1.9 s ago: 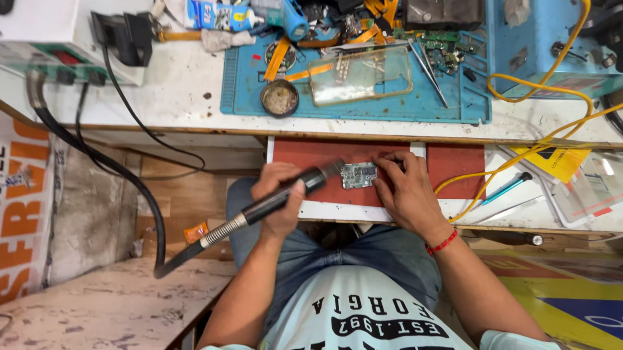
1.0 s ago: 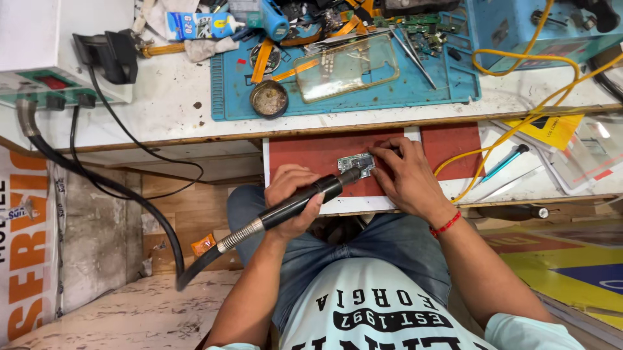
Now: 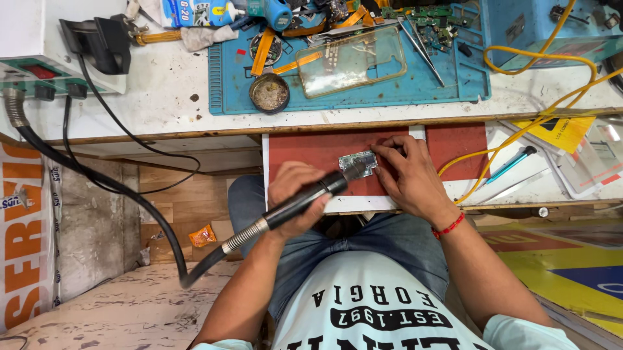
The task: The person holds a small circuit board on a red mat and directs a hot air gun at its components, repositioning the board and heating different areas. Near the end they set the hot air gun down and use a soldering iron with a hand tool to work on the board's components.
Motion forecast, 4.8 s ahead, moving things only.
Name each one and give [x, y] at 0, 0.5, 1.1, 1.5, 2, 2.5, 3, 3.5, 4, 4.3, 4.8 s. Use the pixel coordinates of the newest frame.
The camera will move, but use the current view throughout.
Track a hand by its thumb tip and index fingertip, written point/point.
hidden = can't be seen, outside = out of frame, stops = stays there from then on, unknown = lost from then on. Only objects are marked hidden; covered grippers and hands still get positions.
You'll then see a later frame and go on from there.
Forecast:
black hot air gun: [302, 200] [301, 200] [292, 197] [288, 207] [284, 210] [280, 209] [284, 209] [282, 209] [283, 220] [294, 223] [296, 223]
left hand: [327, 194]/[319, 174] [328, 195]/[320, 175] [316, 192]/[310, 179] [309, 199]/[302, 180] [309, 205]/[300, 182] [306, 205]/[298, 185] [311, 206]/[300, 185] [309, 202]/[298, 183] [308, 214]/[297, 192] [314, 213]/[301, 190] [318, 215]/[306, 193]

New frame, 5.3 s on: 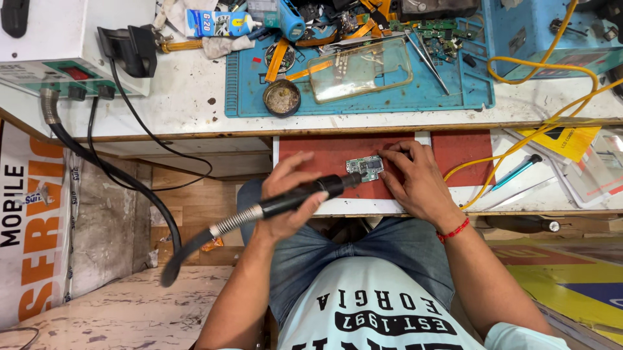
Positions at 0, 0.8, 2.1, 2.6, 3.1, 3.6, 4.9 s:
black hot air gun: [299, 196] [301, 196] [305, 205] [310, 208] [306, 207] [301, 210] [305, 205]

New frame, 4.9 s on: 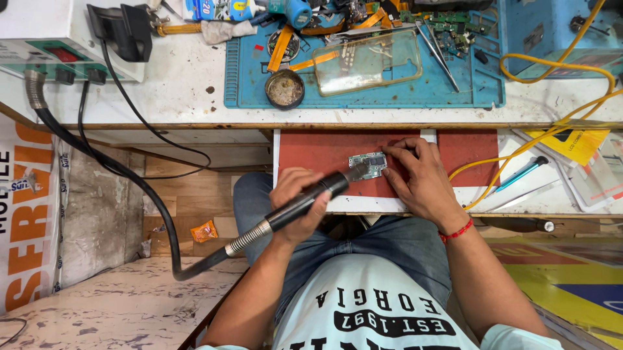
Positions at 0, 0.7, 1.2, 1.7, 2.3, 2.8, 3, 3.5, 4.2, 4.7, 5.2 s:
black hot air gun: [306, 202] [308, 199] [307, 203] [302, 208] [299, 214] [301, 215] [304, 212] [300, 204] [298, 202] [301, 204] [293, 208]
left hand: [329, 193]/[321, 176] [333, 196]/[326, 178] [330, 198]/[323, 182] [324, 200]/[316, 186] [320, 197]/[312, 184] [324, 203]/[317, 189] [327, 199]/[320, 184] [324, 193]/[316, 179] [321, 193]/[312, 178] [324, 196]/[315, 180] [316, 194]/[308, 181]

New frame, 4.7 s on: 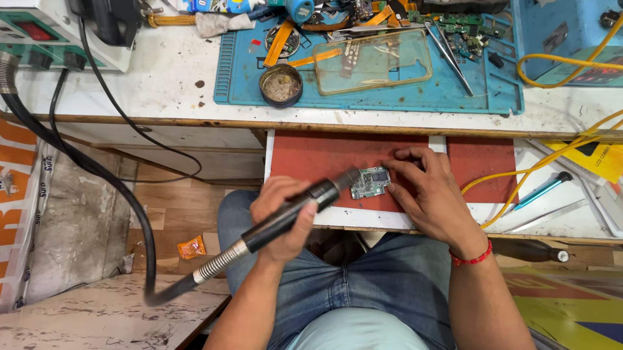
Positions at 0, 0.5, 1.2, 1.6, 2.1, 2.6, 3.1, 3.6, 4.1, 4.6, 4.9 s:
black hot air gun: [289, 216] [279, 219] [284, 221] [289, 227] [304, 224] [288, 195] [287, 178] [285, 178] [283, 182] [277, 180] [276, 179]
left hand: [317, 207]/[307, 188] [307, 203]/[299, 189] [310, 205]/[302, 191] [310, 208]/[302, 194] [330, 213]/[321, 194] [316, 191]/[314, 175] [313, 169]/[311, 161] [312, 173]/[308, 162] [312, 176]/[307, 164] [306, 172]/[303, 162] [307, 172]/[303, 159]

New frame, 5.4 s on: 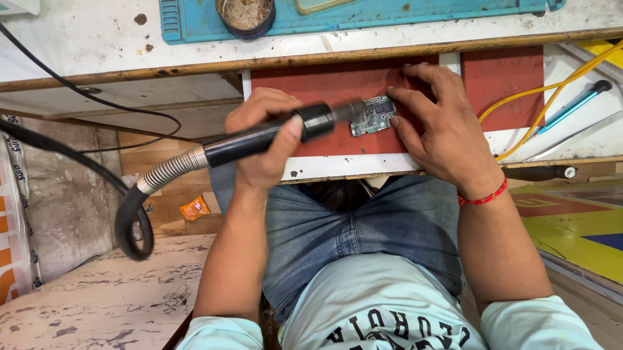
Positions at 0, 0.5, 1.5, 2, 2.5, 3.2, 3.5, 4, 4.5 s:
black hot air gun: [269, 137] [280, 139] [278, 152] [284, 163] [290, 163] [287, 155] [289, 162] [300, 163] [296, 151]
left hand: [305, 128]/[301, 112] [316, 130]/[308, 109] [310, 142]/[300, 121] [314, 148]/[301, 125] [318, 146]/[305, 127] [317, 140]/[303, 122] [316, 143]/[306, 124] [331, 148]/[318, 125] [331, 143]/[317, 114]
right hand: [394, 121]/[391, 91] [395, 121]/[391, 91] [396, 121]/[392, 87] [396, 111]/[391, 83] [404, 112]/[388, 84] [406, 113]/[392, 86] [407, 109]/[392, 82] [405, 112]/[391, 82] [405, 115]/[388, 85]

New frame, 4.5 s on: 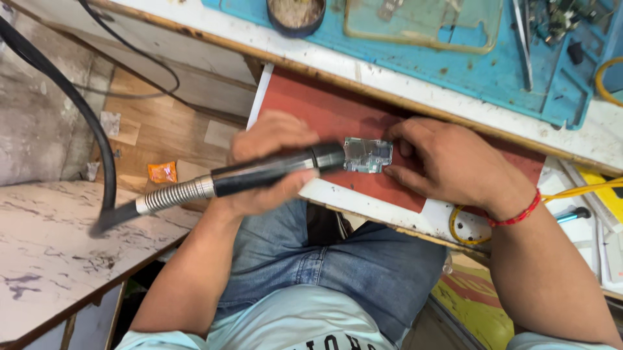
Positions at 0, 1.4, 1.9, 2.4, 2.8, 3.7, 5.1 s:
black hot air gun: [276, 170] [261, 178] [254, 171] [266, 181] [259, 185] [271, 179] [281, 180]
left hand: [314, 177]/[311, 143] [296, 170]/[292, 148] [294, 168]/[290, 147] [304, 176]/[297, 152] [298, 177]/[290, 154] [310, 176]/[303, 145] [317, 186]/[315, 151]

